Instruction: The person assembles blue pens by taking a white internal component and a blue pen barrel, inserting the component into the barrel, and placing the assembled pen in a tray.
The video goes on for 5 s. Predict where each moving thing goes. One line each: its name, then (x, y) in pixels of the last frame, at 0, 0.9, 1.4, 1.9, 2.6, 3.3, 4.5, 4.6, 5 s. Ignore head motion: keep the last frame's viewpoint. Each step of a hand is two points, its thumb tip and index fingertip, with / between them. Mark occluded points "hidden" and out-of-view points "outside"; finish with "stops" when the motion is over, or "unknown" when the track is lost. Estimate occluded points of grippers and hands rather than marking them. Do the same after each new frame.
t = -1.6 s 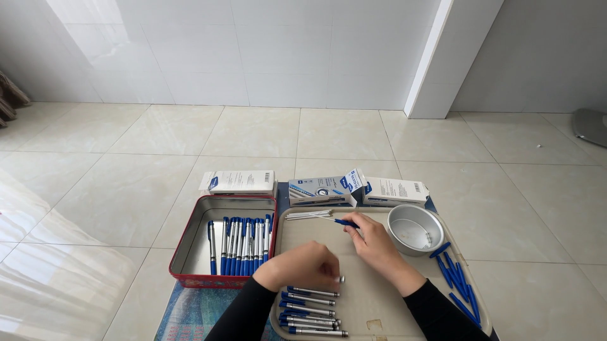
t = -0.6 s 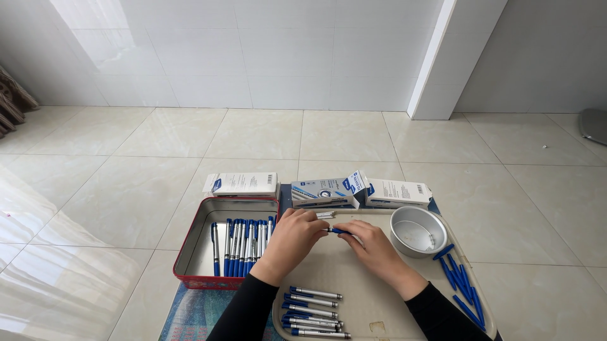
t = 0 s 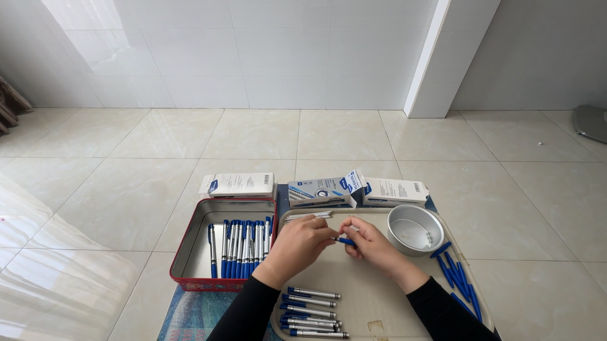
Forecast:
blue pen barrel: (347, 242) (345, 231) (346, 229) (345, 231) (347, 231) (348, 233) (348, 232) (348, 232) (324, 257)
silver pen top with blue clicker: (332, 239) (329, 232) (327, 232) (324, 232) (327, 232) (327, 234) (324, 219) (323, 209) (297, 224)
left hand: (332, 242)/(335, 238) (323, 236)/(333, 228) (326, 234)/(333, 231) (325, 234)/(330, 224) (325, 236)/(327, 232) (324, 238)/(329, 230) (334, 228)/(327, 211) (323, 217)/(308, 186) (287, 201)/(314, 207)
right hand: (345, 227)/(336, 232) (339, 230)/(334, 230) (336, 231)/(333, 230) (340, 228)/(335, 230) (339, 230)/(334, 227) (337, 233)/(333, 232) (342, 228)/(336, 242) (344, 225)/(333, 239) (331, 242)/(322, 241)

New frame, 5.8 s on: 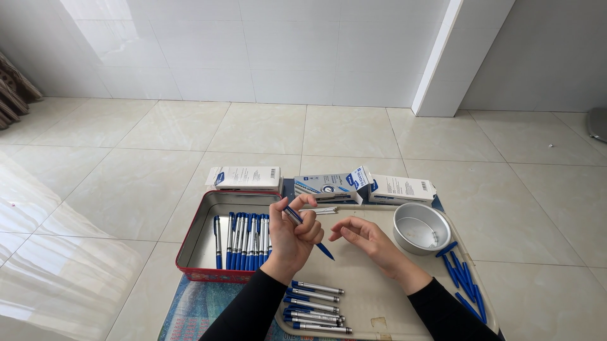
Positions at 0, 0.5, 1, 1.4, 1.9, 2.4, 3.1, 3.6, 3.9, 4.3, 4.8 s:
blue pen barrel: (325, 251) (328, 250) (325, 249) (280, 252) (239, 256) (209, 258) stops
silver pen top with blue clicker: (297, 219) (297, 218) (297, 217) (244, 178) (222, 211) (209, 231) stops
left hand: (287, 198)/(314, 207) (283, 197)/(312, 208) (284, 197)/(313, 205) (247, 184)/(255, 173) (228, 231)/(217, 219) (316, 226)/(316, 217) (310, 224)/(309, 220) stops
right hand: (341, 229)/(332, 233) (340, 230)/(331, 234) (339, 232)/(330, 238) (337, 229)/(325, 234) (334, 230)/(330, 236) (340, 227)/(335, 228) (380, 223)/(374, 225) (436, 232)/(434, 230) (429, 227)/(428, 225) (440, 233)/(435, 228) (433, 232)/(430, 228)

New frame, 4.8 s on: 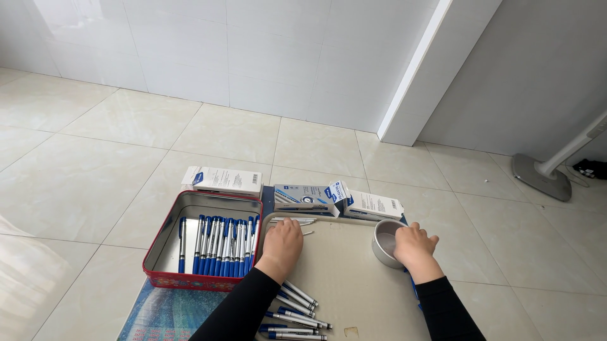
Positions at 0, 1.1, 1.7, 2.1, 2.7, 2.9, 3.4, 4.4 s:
white ink refill: (302, 224) (302, 224) (305, 222) (343, 235) (343, 236) stops
left hand: (291, 237)/(290, 231) (291, 238)/(291, 233) (295, 238)/(299, 227) (329, 230)/(334, 231) (330, 231)/(335, 231) (330, 232)/(335, 232) (329, 232)/(334, 231) (333, 239)/(337, 240)
right hand: (405, 250)/(401, 247) (384, 239)/(382, 236) (392, 240)/(393, 238) (384, 242)/(385, 244) (374, 247)/(375, 247) (374, 246)/(375, 247) (374, 246)/(375, 247) (428, 303)/(434, 303)

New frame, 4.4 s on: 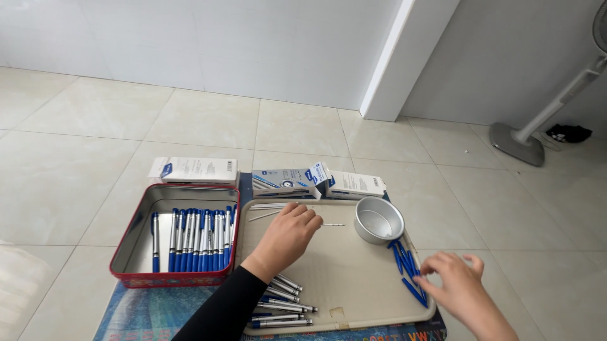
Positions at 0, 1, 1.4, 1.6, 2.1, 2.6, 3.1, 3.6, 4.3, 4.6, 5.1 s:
white ink refill: (325, 224) (329, 228) (329, 229) (330, 229) (300, 212) (317, 193) (311, 198) (311, 211) (308, 211) stops
blue pen barrel: (414, 292) (365, 241) (362, 239) (358, 239) (313, 220) (325, 208) (324, 213) (328, 217) stops
silver pen top with blue clicker: (285, 280) (285, 280) (285, 280) (285, 280) (285, 280) (285, 280) (294, 278) (301, 230) (285, 206) stops
left hand: (313, 224)/(318, 225) (316, 227)/(321, 226) (315, 227)/(320, 226) (314, 229)/(320, 227) (300, 199)/(310, 189) (268, 228)/(273, 215) (302, 280)/(302, 272) (306, 235)/(311, 226) (273, 212)/(286, 202) stops
right hand: (411, 279)/(417, 278) (364, 244)/(367, 244) (361, 242)/(365, 241) (357, 241)/(361, 241) (313, 224)/(306, 218) (321, 213)/(320, 204) (321, 217)/(320, 209) (324, 221)/(321, 213) stops

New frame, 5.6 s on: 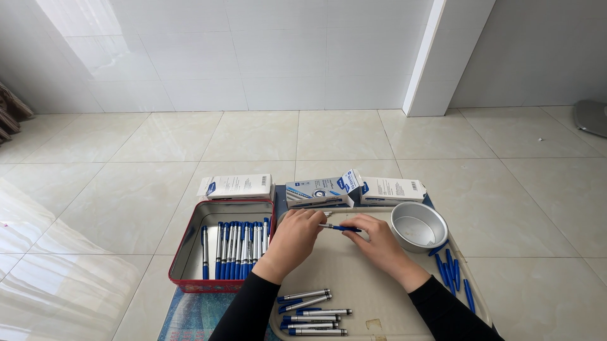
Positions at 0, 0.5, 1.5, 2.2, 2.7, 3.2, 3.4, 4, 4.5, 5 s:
left hand: (316, 232)/(326, 224) (324, 231)/(331, 225) (339, 241)/(340, 236) (332, 234)/(335, 229) stops
right hand: (345, 232)/(338, 225) (346, 227)/(336, 222) (339, 230)/(340, 228) (341, 227)/(337, 233) (342, 226)/(337, 236) (343, 222)/(341, 237) (341, 224)/(336, 230) (342, 224)/(339, 243) (343, 228)/(340, 228) (342, 230)/(338, 227)

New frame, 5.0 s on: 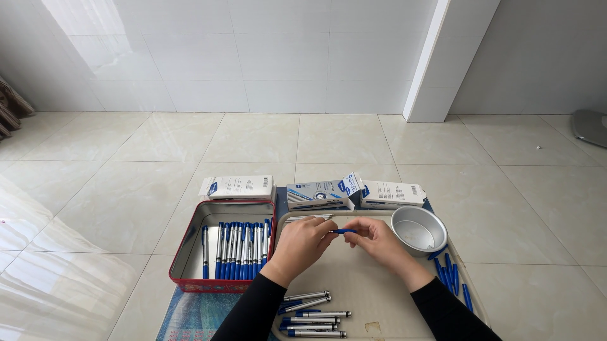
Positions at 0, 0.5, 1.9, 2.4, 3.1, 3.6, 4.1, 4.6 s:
blue pen barrel: (346, 231) (341, 234) (344, 236) (346, 235) (348, 227) (322, 254) (322, 260) (324, 259)
silver pen top with blue clicker: (331, 231) (331, 234) (330, 236) (331, 236) (328, 208) (294, 219) (300, 222) (300, 222)
left hand: (332, 236)/(334, 232) (333, 239)/(334, 235) (330, 241)/(330, 237) (327, 241)/(330, 235) (334, 217)/(311, 187) (287, 202)/(318, 214) (295, 203)/(321, 220) (294, 203)/(316, 220)
right hand: (344, 233)/(340, 229) (340, 230)/(340, 239) (344, 226)/(344, 246) (340, 234)/(338, 235) (348, 222)/(339, 236) (340, 233)/(333, 235) stops

